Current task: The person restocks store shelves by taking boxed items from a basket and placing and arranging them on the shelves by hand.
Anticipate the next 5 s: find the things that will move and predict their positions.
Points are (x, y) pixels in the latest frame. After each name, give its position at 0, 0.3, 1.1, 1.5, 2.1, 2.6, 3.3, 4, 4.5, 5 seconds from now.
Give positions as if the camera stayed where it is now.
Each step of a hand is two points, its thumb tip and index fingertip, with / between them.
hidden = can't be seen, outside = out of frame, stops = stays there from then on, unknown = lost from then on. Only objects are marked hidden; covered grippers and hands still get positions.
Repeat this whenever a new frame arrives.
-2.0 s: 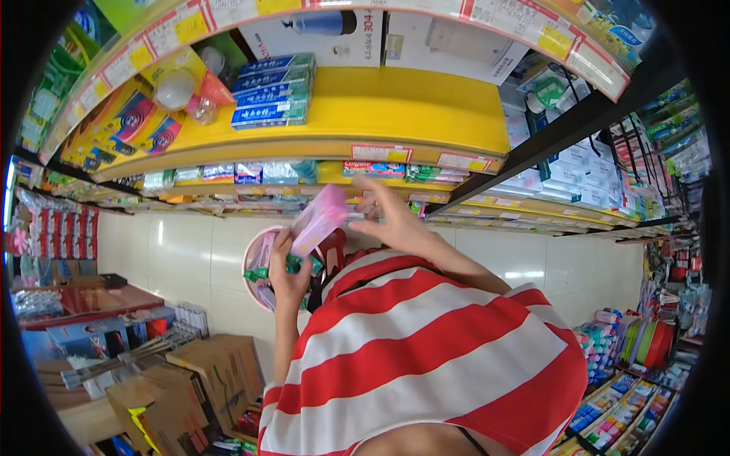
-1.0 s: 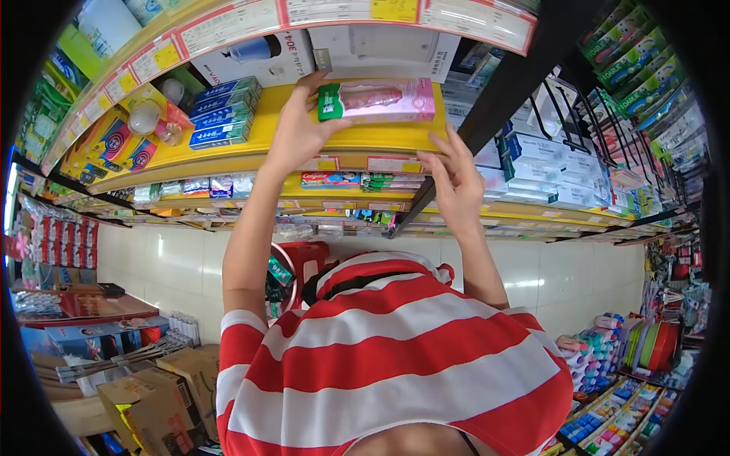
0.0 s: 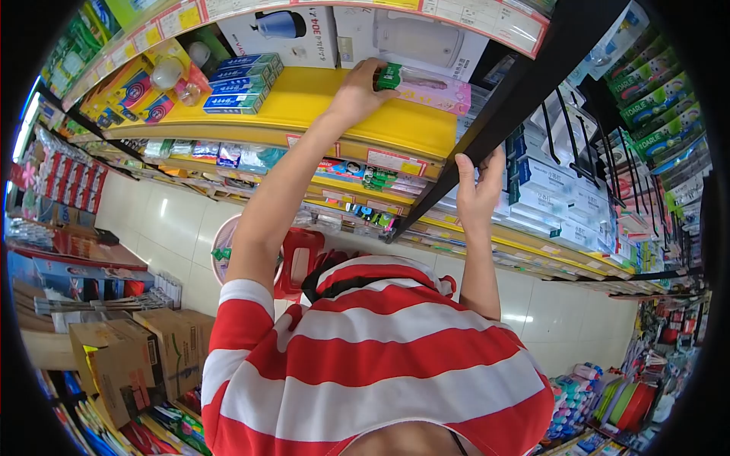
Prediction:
purple box with green end: hidden hidden (227, 284) (227, 282) (223, 276) (199, 227) (393, 109) (422, 107) stops
left hand: (396, 93)/(384, 66) (353, 93)/(337, 63) (243, 293)/(235, 313) (239, 288)/(239, 296) (235, 284)/(236, 289) (208, 257)/(197, 248) (355, 121)/(353, 87) (378, 118)/(377, 79) (254, 232)/(238, 221) (234, 255)/(219, 252)

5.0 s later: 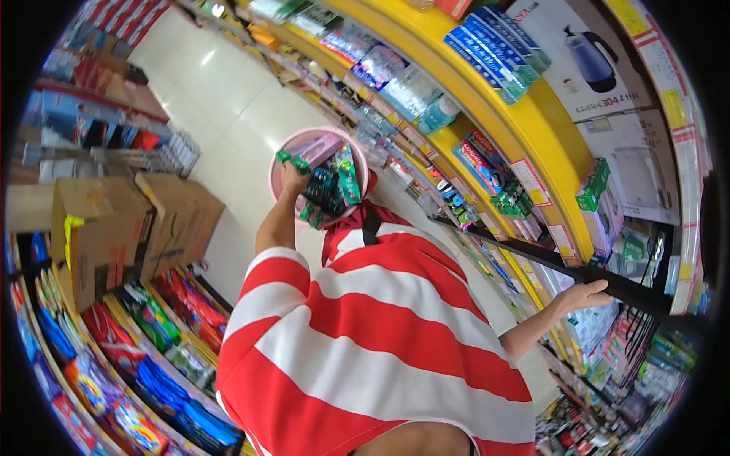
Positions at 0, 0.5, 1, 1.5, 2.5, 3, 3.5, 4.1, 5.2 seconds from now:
pink box with green end: (316, 153) (319, 151) (334, 158) (539, 197) (577, 224) (592, 219) (590, 224) (592, 235) (593, 235)
left hand: (310, 173)/(291, 161) (320, 169)/(301, 155) (329, 186)/(322, 165) (528, 222)/(557, 187) (584, 238)/(598, 217) (590, 227)/(614, 216) (587, 230)/(609, 222) (589, 237)/(612, 232) (307, 175)/(296, 167)

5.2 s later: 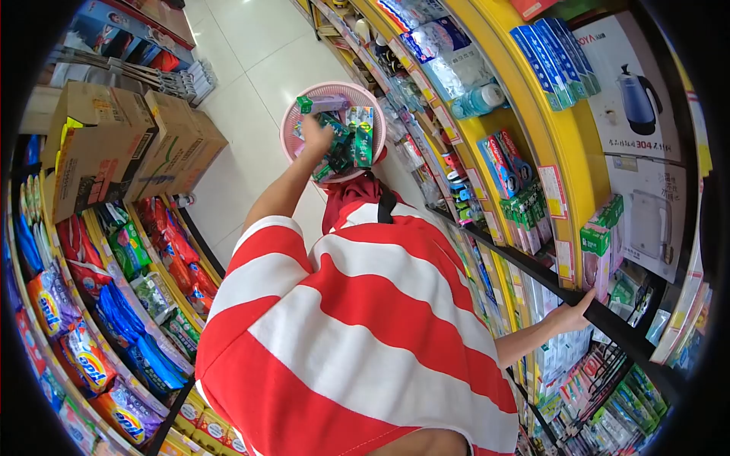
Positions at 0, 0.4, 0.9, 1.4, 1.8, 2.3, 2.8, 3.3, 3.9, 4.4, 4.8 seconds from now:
purple box with green end: (323, 104) (326, 103) (325, 104) (321, 97) (405, 93) (633, 217) (623, 236) (623, 242) (624, 236) stops
left hand: (325, 125)/(316, 114) (311, 112)/(308, 107) (312, 98)/(309, 99) (300, 105)/(300, 98) (375, 82)/(381, 60) (639, 191)/(641, 177) (627, 232)/(632, 212) (621, 241)/(636, 221) (599, 201)/(614, 190) (310, 161)/(291, 164) (325, 150)/(314, 161)
right hand: (594, 289)/(603, 293) (591, 293)/(591, 295) (586, 295)/(591, 300) (586, 295)/(590, 299) (586, 296)/(591, 300) (582, 294)/(588, 299) (584, 298)/(590, 303) (584, 297)/(589, 302) (583, 291)/(585, 296) stops

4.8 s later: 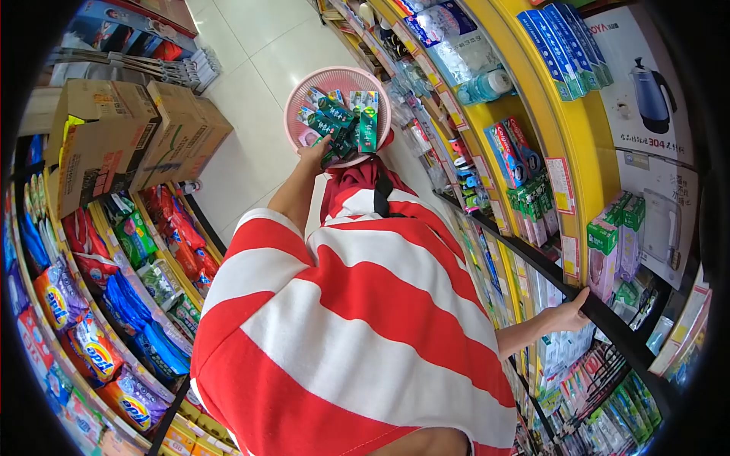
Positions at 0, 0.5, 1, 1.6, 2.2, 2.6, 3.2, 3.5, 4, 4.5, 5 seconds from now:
pink box with green end: (311, 140) (312, 141) (421, 109) (633, 246) (625, 253) (622, 254) stops
left hand: (328, 136)/(317, 146) (309, 145)/(309, 155) (395, 155)/(400, 108) (637, 241)/(650, 219) (631, 257)/(643, 234) (624, 252)/(645, 235) (620, 271)/(641, 222) (625, 276)/(643, 226) (515, 175)/(528, 164) (313, 168)/(298, 164) (332, 129)/(314, 132)

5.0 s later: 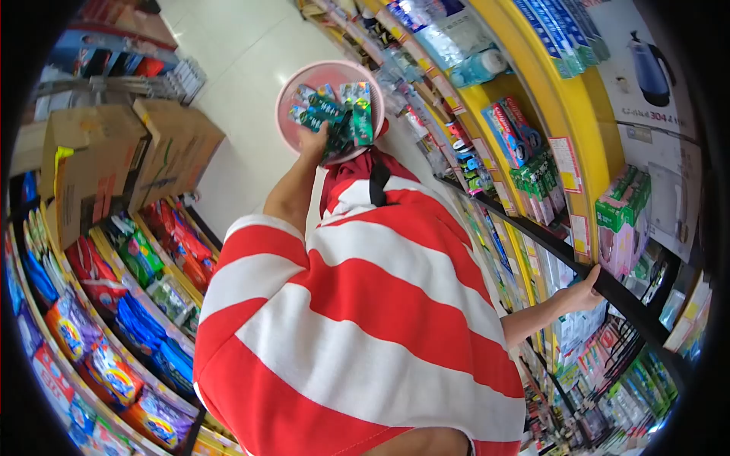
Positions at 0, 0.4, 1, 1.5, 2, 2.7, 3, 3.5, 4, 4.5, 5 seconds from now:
dark green toothpaste box: (334, 135) (337, 128) (350, 81) (604, 154) (626, 145) (626, 140) (624, 143) (620, 143) (620, 140) (630, 142) (622, 131)
left hand: (326, 125)/(307, 130) (329, 112)/(315, 124) (345, 124)/(332, 98) (556, 140)/(594, 128) (613, 126)/(637, 130) (615, 120)/(641, 124) (614, 131)/(639, 121) (611, 141)/(640, 130) (615, 124)/(648, 125) (630, 123)/(660, 136) (623, 116)/(649, 113)

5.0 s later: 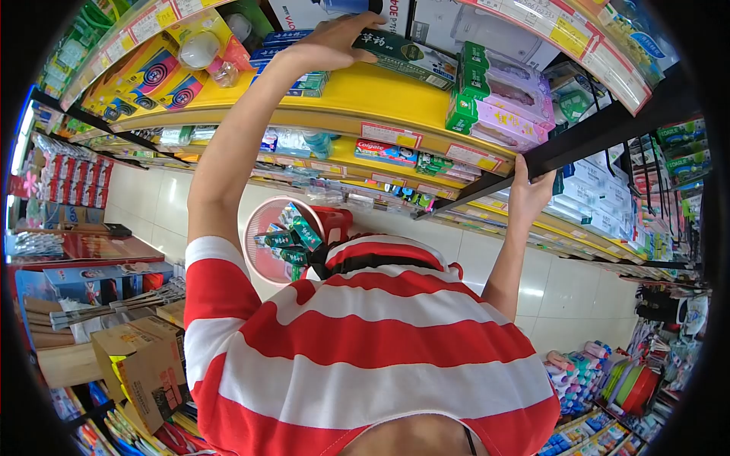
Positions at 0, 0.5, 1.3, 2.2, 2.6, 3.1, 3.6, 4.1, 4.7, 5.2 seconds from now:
left hand: (372, 54)/(382, 20) (375, 54)/(373, 24) (406, 103)/(409, 61) (330, 68)/(320, 37) (329, 62)/(321, 29) (324, 59)/(319, 29) (320, 61)/(326, 28) (319, 60)/(324, 34) (318, 56)/(315, 33) (363, 58)/(350, 28)

